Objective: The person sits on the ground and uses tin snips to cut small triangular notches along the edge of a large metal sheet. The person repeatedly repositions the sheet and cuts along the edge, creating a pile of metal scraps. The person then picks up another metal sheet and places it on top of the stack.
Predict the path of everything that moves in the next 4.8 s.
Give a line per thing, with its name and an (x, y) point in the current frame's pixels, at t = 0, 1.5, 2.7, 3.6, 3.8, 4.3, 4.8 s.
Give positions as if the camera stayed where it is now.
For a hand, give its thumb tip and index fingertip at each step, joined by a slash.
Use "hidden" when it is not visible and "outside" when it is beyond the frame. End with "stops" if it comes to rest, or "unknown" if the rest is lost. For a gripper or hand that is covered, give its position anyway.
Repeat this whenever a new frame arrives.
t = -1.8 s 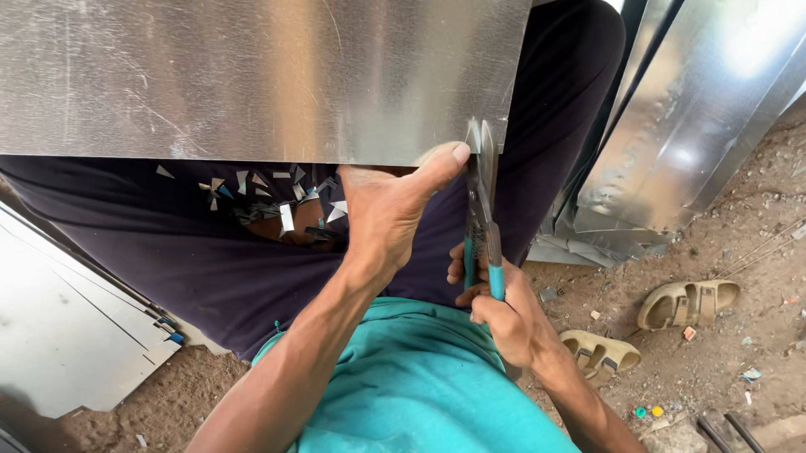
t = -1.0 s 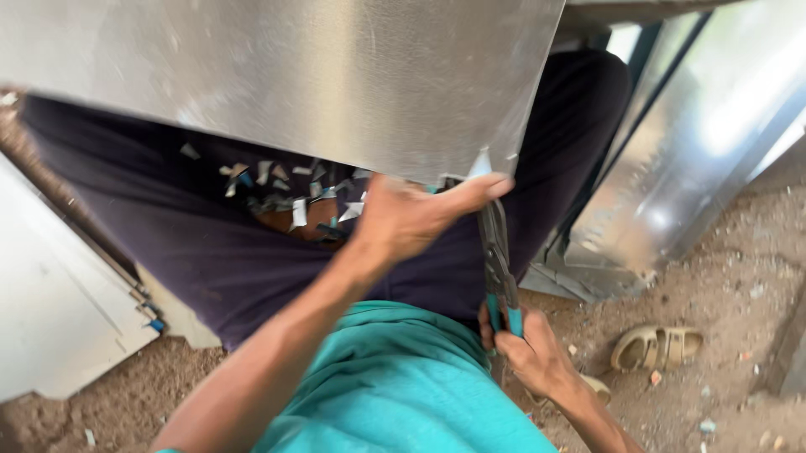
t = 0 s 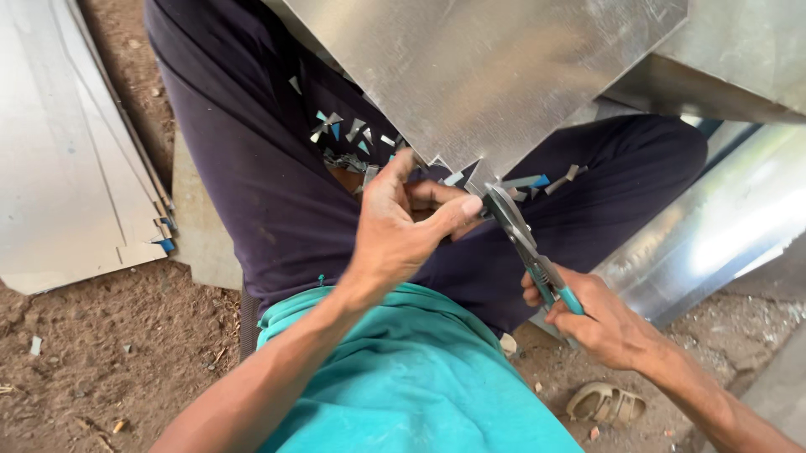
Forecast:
tin snips with teal handles: (529, 249) (450, 228) stops
metal sheet with notched corner: (485, 65) outside hidden hidden hidden hidden hidden
left hand: (467, 200)/(450, 166) outside (203, 181)/(207, 170) outside outside outside (52, 298)/(62, 295)
right hand: (559, 320)/(530, 285) outside/(758, 432) (360, 163)/(356, 141) (241, 208)/(237, 197) (256, 208)/(252, 198) (282, 201)/(275, 187) (142, 277)/(126, 264)

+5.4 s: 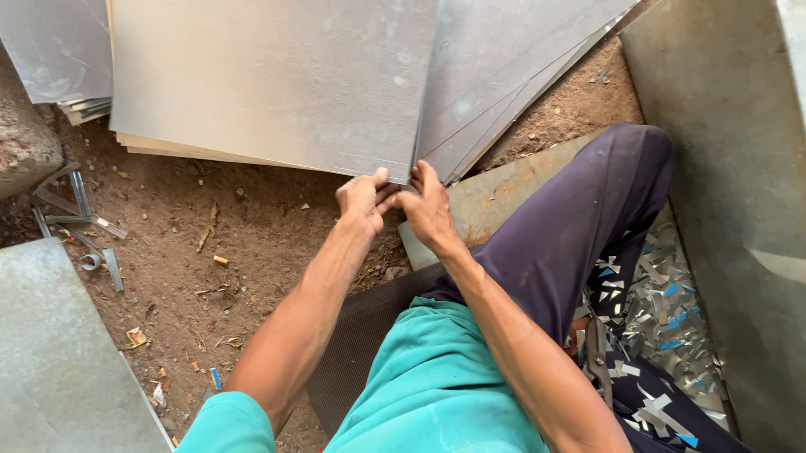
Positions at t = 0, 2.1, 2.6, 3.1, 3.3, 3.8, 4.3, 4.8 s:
bundle of plain metal sheets: (271, 69) outside stops
bundle of smudged metal sheets: hidden (241, 127) (250, 96) (273, 117) (355, 175) outside outside outside
left hand: (382, 169)/(384, 171) (624, 227)/(622, 209) (347, 177)/(364, 192) (371, 211)/(382, 215) (277, 256)/(311, 263) (559, 296)/(563, 297) (735, 404)/(716, 384) (416, 223)/(419, 214)
right hand: (400, 197)/(421, 160) (737, 387)/(743, 374) (406, 219)/(413, 192) (385, 190)/(383, 180) (446, 266)/(444, 247) outside outside (680, 430)/(677, 415)

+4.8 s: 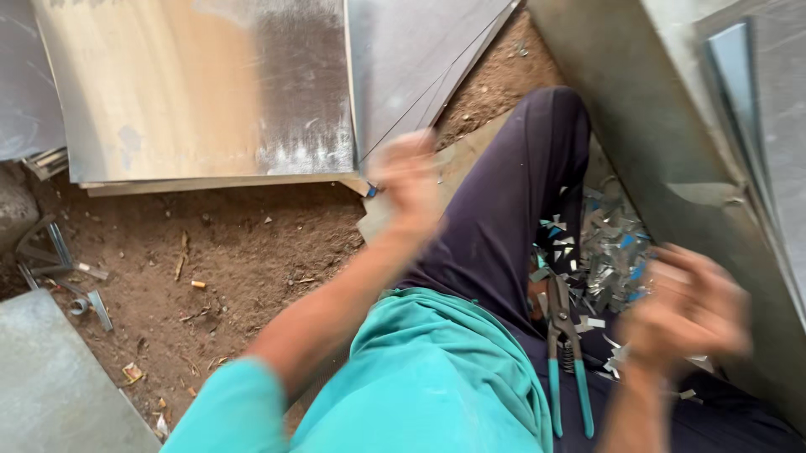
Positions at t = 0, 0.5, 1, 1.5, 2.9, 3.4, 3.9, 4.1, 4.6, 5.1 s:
bundle of shiny metal sheets with white patches: (201, 78) (191, 35) (276, 78) (491, 117) outside stops
curved silver metal sheet: (25, 82) (25, 82) (25, 82) (25, 82) (25, 82) (25, 82) (119, 51) (123, 49) (139, 64) (194, 89)
stack of dull metal sheets: hidden hidden hidden hidden hidden outside outside outside (279, 30) (212, 97)
left hand: (409, 135)/(412, 132) (261, 113)/(277, 125) (332, 180)/(347, 186) (355, 241)/(355, 240) outside (315, 36)/(326, 52) (246, 16)/(271, 32) (230, 14)/(249, 25) (264, 97)/(263, 97) (301, 160)/(305, 165)
right hand: (678, 270)/(674, 257) (389, 151)/(405, 131) (408, 133)/(406, 114) (587, 238)/(575, 201) outside (768, 233)/(762, 222) (705, 215)/(705, 202) (703, 225)/(707, 212) (713, 266)/(723, 253) (617, 249)/(625, 236)

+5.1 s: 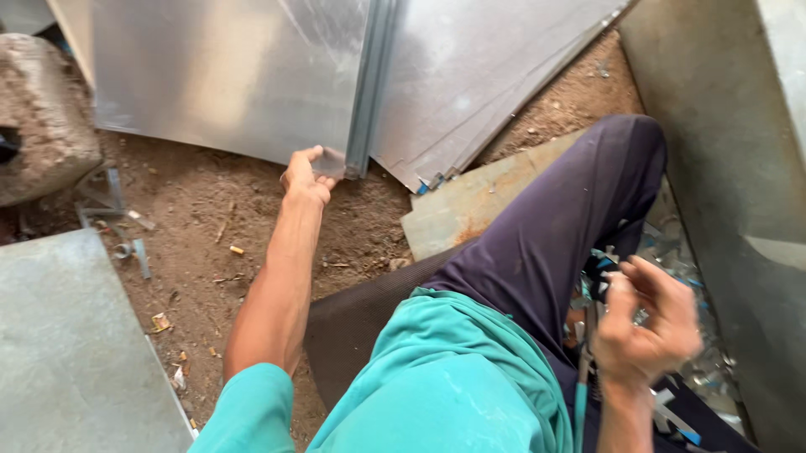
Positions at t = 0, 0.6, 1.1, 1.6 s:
curved silver metal sheet: (227, 65) (202, 84) (215, 127) (527, 190)
stack of dull metal sheets: (239, 76) (221, 85) stops
left hand: (317, 150)/(320, 155) (296, 131)/(313, 148) (367, 190)/(377, 192) (326, 200)/(341, 194)
right hand: (625, 275)/(634, 264) (491, 250)/(493, 229) (418, 137)/(413, 136) (541, 237)/(547, 212)

